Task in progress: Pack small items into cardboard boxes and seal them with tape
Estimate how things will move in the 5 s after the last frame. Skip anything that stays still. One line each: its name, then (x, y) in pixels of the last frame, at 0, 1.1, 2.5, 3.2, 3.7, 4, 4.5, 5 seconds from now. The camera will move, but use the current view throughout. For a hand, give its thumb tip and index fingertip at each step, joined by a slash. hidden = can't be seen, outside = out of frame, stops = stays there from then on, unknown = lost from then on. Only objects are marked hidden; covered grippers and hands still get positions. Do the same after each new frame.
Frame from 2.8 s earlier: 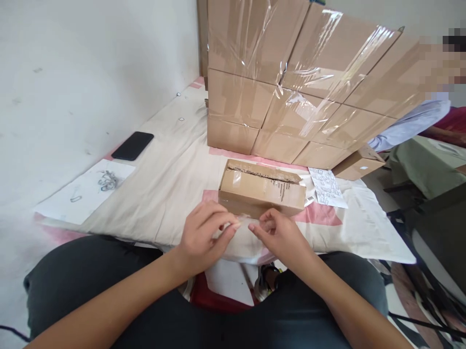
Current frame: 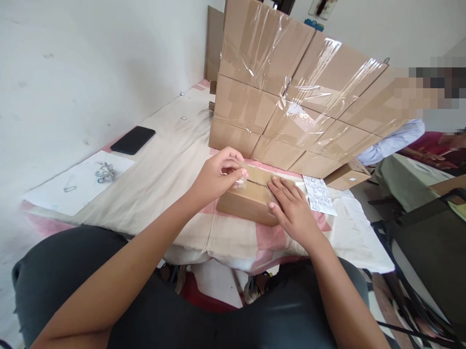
long taped cardboard box: (258, 196) (256, 193) (251, 195) stops
strip of clear tape: (241, 176) (246, 158) (234, 169) (235, 165) (238, 162) (235, 169) (232, 169) (237, 169)
left hand: (248, 172)/(241, 165) (230, 148)/(222, 141) (235, 172)/(226, 165) stops
right hand: (270, 203)/(267, 184) (267, 168)/(263, 160) (239, 177)/(228, 162) (236, 177)/(240, 159) (251, 160)/(250, 153) (239, 176)/(234, 165) (240, 179)/(224, 165) (239, 175)/(246, 167)

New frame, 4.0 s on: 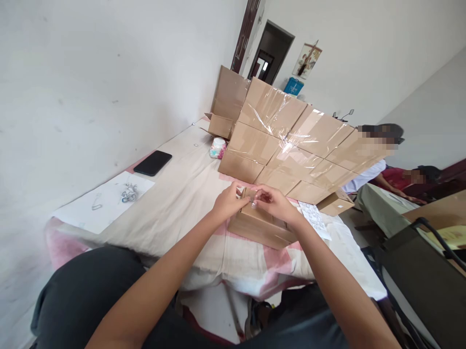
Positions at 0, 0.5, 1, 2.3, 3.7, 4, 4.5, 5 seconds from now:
long taped cardboard box: (262, 219) (261, 219) (261, 219) (280, 218) (268, 220) (270, 223) (260, 218) (257, 219)
strip of clear tape: (250, 196) (247, 196) (249, 195) (269, 209) (257, 201) hidden hidden hidden
left hand: (250, 199)/(243, 192) (248, 199)/(242, 192) (249, 199)/(242, 191) (272, 208)/(266, 188) (249, 212)/(257, 212) (249, 214)/(254, 216) (230, 205)/(226, 196) (229, 221)/(225, 209)
right hand: (254, 202)/(250, 192) (254, 204)/(242, 192) (252, 200)/(255, 194) (272, 204)/(270, 202) (254, 195)/(255, 196) (264, 189)/(276, 172) (305, 220)/(305, 227) (301, 216)/(298, 216)

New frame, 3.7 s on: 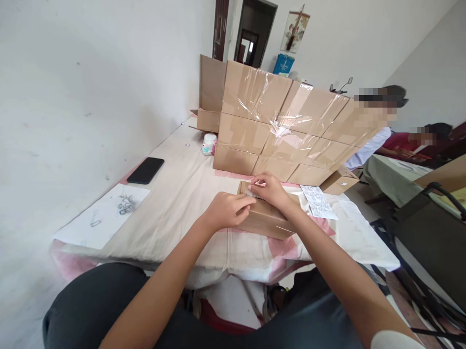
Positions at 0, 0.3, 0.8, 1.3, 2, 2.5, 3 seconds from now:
long taped cardboard box: (267, 210) (269, 213) (259, 209) (256, 210) (260, 204) (248, 204) (248, 204)
white tape dispenser: (304, 204) (304, 204) (304, 204) (304, 205) (302, 204) (304, 196) (288, 211)
left hand: (245, 206)/(254, 204) (246, 208)/(251, 209) (225, 201)/(220, 192) (227, 217)/(222, 206) (210, 171)/(205, 165) (221, 172)/(214, 167) (217, 173)/(209, 169)
right hand: (249, 187)/(251, 187) (259, 179)/(269, 159) (307, 204)/(307, 210) (301, 200)/(298, 201) (288, 197)/(278, 196) (306, 189)/(302, 187) (328, 197)/(321, 191)

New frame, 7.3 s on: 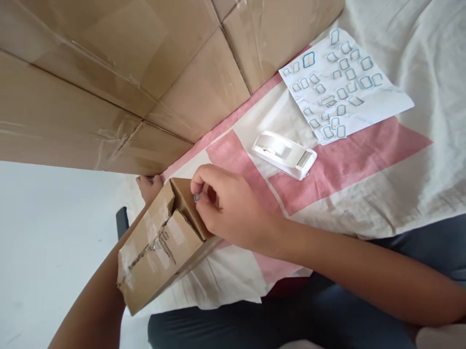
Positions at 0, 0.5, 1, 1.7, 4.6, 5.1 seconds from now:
long taped cardboard box: (166, 244) (169, 246) (174, 256) (172, 263) hidden hidden
small paper clip: (197, 197) (200, 198) (214, 202) (216, 231) hidden hidden
right hand: (208, 197)/(201, 199) (210, 198)/(205, 201) (219, 203)/(213, 202) (218, 235)/(203, 214) outside (113, 181)/(122, 179)

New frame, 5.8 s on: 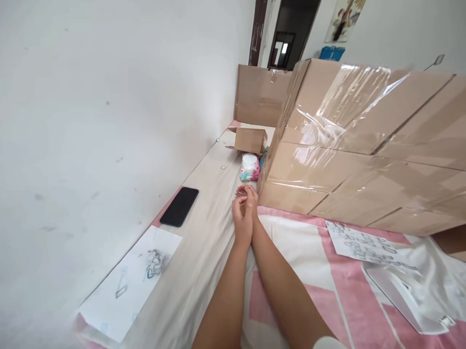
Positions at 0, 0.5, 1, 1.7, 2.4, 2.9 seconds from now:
small open cardboard box: (249, 140) (253, 140) (234, 140) (230, 158) (227, 158) (220, 161)
left hand: (250, 204)/(248, 201) (241, 152)/(233, 146) (221, 148)/(223, 146) (223, 170)/(216, 165) (216, 171)/(216, 165) (208, 171)/(209, 166)
right hand: (246, 187)/(242, 190) (242, 185)/(240, 187) (241, 185)/(240, 186) (245, 183)/(256, 172) (248, 155)/(253, 156) (237, 159)/(242, 158)

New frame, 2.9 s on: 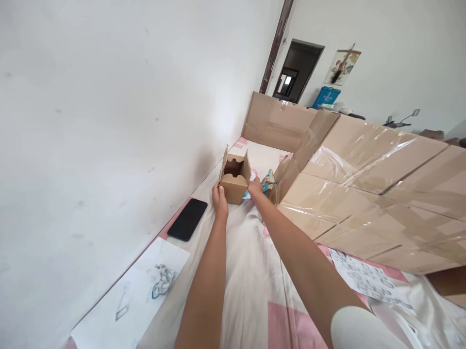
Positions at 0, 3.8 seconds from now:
small open cardboard box: (234, 178) outside
colorful wet wipes pack: (258, 184) outside
left hand: (219, 186)/(220, 180) (284, 284)/(274, 277)

